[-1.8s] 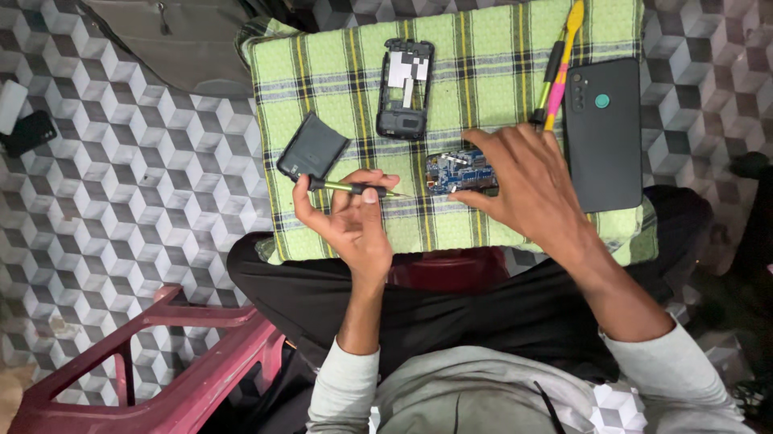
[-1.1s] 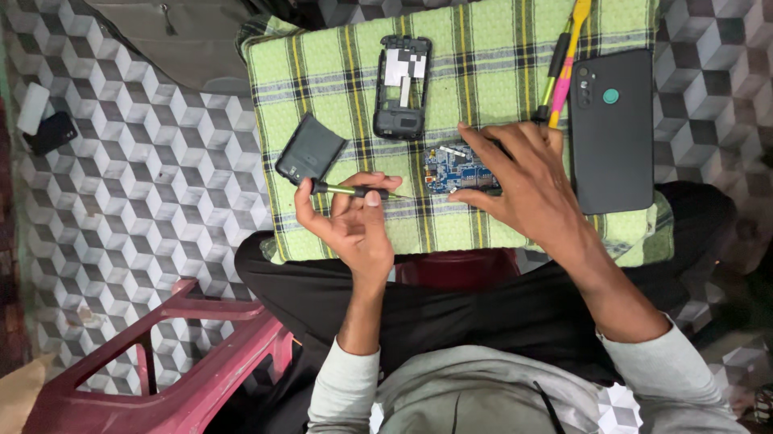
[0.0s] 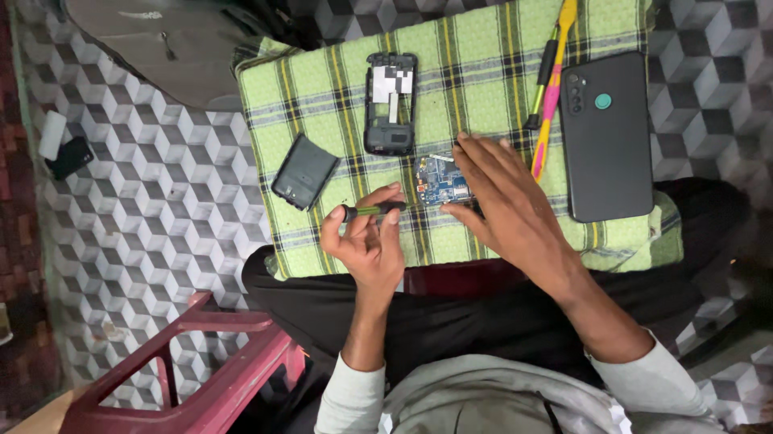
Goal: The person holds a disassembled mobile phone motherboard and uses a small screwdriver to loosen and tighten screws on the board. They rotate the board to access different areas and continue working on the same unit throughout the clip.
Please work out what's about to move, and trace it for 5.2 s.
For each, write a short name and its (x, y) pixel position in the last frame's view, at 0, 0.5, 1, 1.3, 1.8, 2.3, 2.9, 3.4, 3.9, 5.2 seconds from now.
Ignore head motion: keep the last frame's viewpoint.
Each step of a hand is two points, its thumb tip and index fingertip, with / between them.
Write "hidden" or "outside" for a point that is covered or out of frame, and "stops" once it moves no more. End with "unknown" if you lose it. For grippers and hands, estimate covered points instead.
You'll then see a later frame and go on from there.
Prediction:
green and black screwdriver: (377, 209) (384, 208) (408, 204) (410, 208) (407, 208) (408, 209) (404, 210) (406, 215) (395, 212) (371, 199)
left hand: (398, 214)/(347, 205) (403, 211)/(353, 204) (415, 212)/(393, 201) (428, 215)/(397, 209) (417, 211)/(394, 206) (423, 202)/(395, 209) (415, 213)/(390, 207) (420, 214)/(391, 221) (415, 211)/(372, 218) (388, 201)/(341, 179)

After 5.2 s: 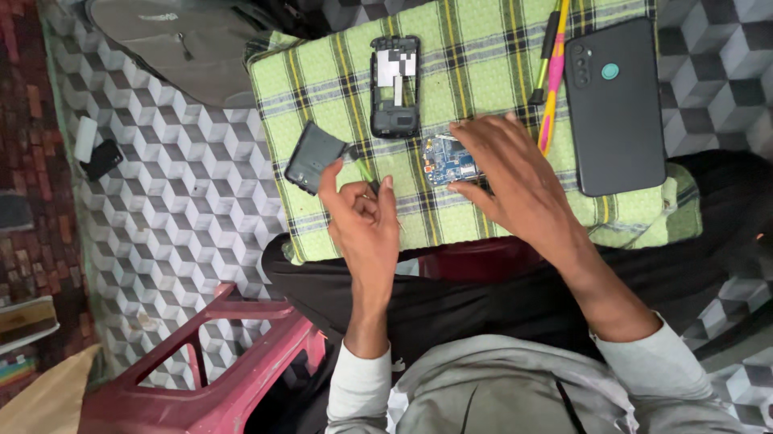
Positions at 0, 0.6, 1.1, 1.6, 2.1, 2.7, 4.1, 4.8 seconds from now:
blue phone motherboard in housing: (467, 159) (463, 170) (448, 168) (441, 166) stops
left hand: (387, 183)/(339, 161) (423, 195)/(417, 187) (427, 206)/(434, 201) (428, 217)/(441, 216) (390, 239)/(397, 220) (331, 193)/(328, 184) stops
right hand: (451, 189)/(456, 125) (451, 202)/(450, 143) (448, 206)/(450, 149) (449, 204)/(443, 149) (470, 195)/(440, 153) (491, 147)/(487, 117) (489, 144)/(481, 113) (487, 147)/(478, 122)

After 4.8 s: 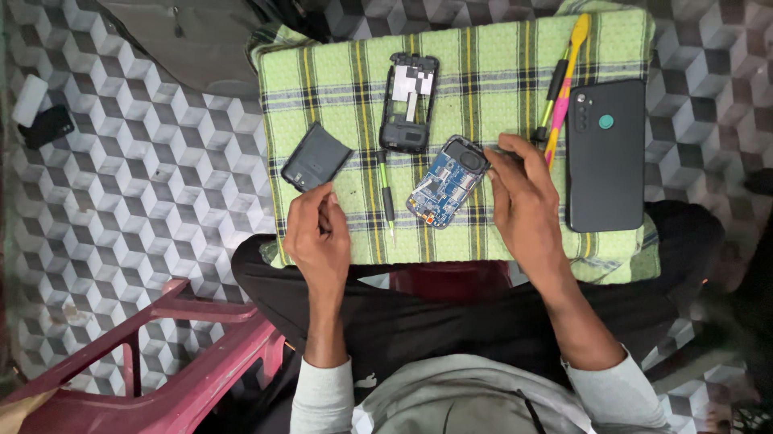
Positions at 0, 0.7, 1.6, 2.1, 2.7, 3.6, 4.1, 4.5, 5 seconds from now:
blue phone motherboard in housing: (449, 182) (453, 191) (467, 205) (467, 200) (467, 199) (473, 202) (473, 198) (475, 196) (469, 195)
left hand: (331, 198)/(328, 186) (417, 238)/(400, 202) (436, 257)/(429, 241) (436, 264)/(438, 248) (438, 265)/(439, 244) stops
right hand: (493, 174)/(488, 150) (488, 189)/(492, 155) (493, 186)/(489, 155) (485, 186)/(486, 153) (487, 187)/(492, 163) (492, 195)/(502, 180) (495, 191)/(508, 167) (499, 186)/(507, 160) (490, 183)/(496, 157)

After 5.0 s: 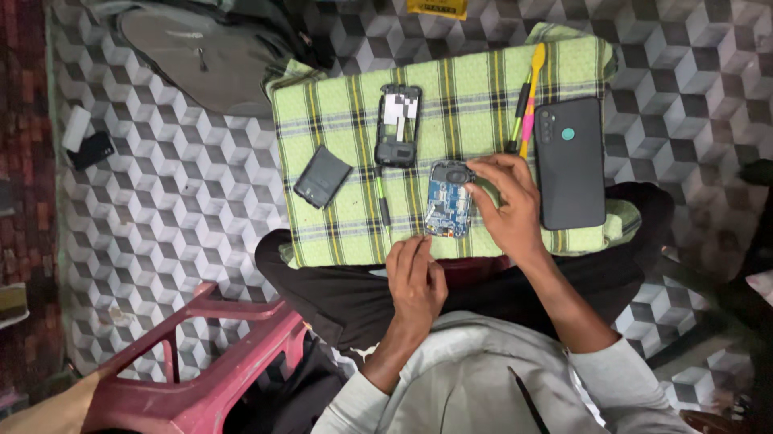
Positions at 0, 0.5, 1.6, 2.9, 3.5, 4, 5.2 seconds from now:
green and black screwdriver: (383, 200) (383, 200) (383, 200) (383, 200) (383, 200) (383, 200) (306, 225)
left hand: (428, 260)/(428, 239) (349, 222)/(345, 211) (350, 209)/(347, 199) (346, 211)/(342, 202) (348, 210)/(345, 199) (400, 200)/(368, 165) (313, 228)/(273, 234)
right hand: (467, 188)/(470, 165) (468, 186)/(468, 164) (469, 192)/(476, 174) (465, 185)/(464, 164) (461, 187)/(458, 166) (461, 189)/(457, 166) (427, 244)/(477, 188)

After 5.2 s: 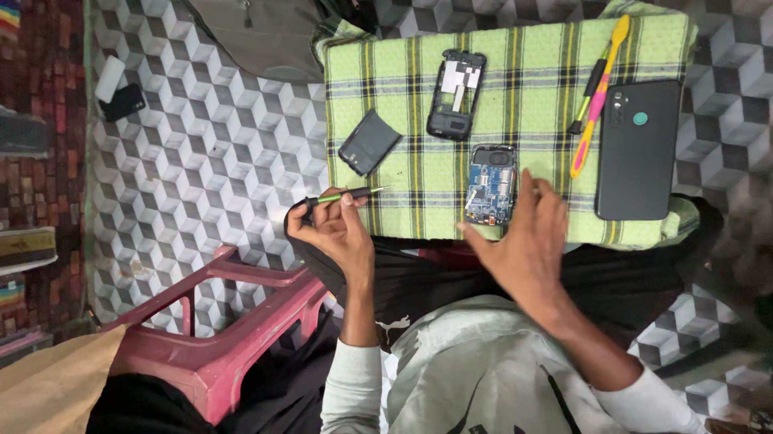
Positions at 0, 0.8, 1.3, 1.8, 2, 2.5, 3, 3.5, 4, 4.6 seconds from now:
right hand: (464, 227)/(528, 173) (480, 232)/(516, 173) (498, 235)/(538, 177) (505, 231)/(536, 187) (506, 234)/(535, 185) (499, 237)/(548, 169) (504, 232)/(519, 185) stops

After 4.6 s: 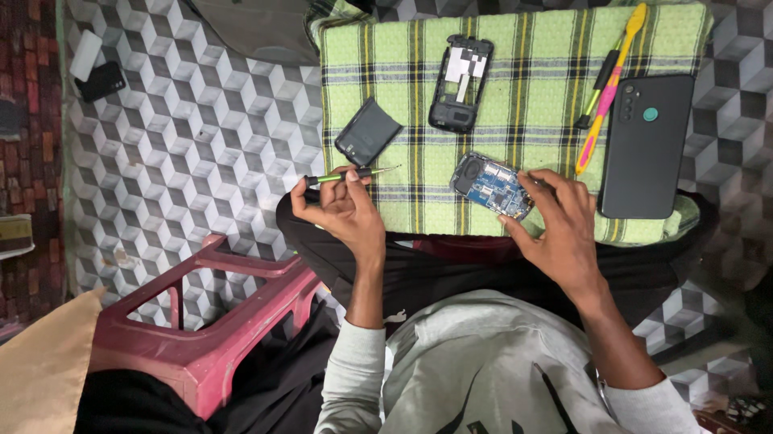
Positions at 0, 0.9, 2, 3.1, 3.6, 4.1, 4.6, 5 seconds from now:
green and black screwdriver: (345, 176) (347, 175) (395, 192) (409, 192) stops
left hand: (351, 175)/(306, 175) (354, 174)/(307, 174) (405, 197)/(365, 195) (418, 197)/(389, 185) stops

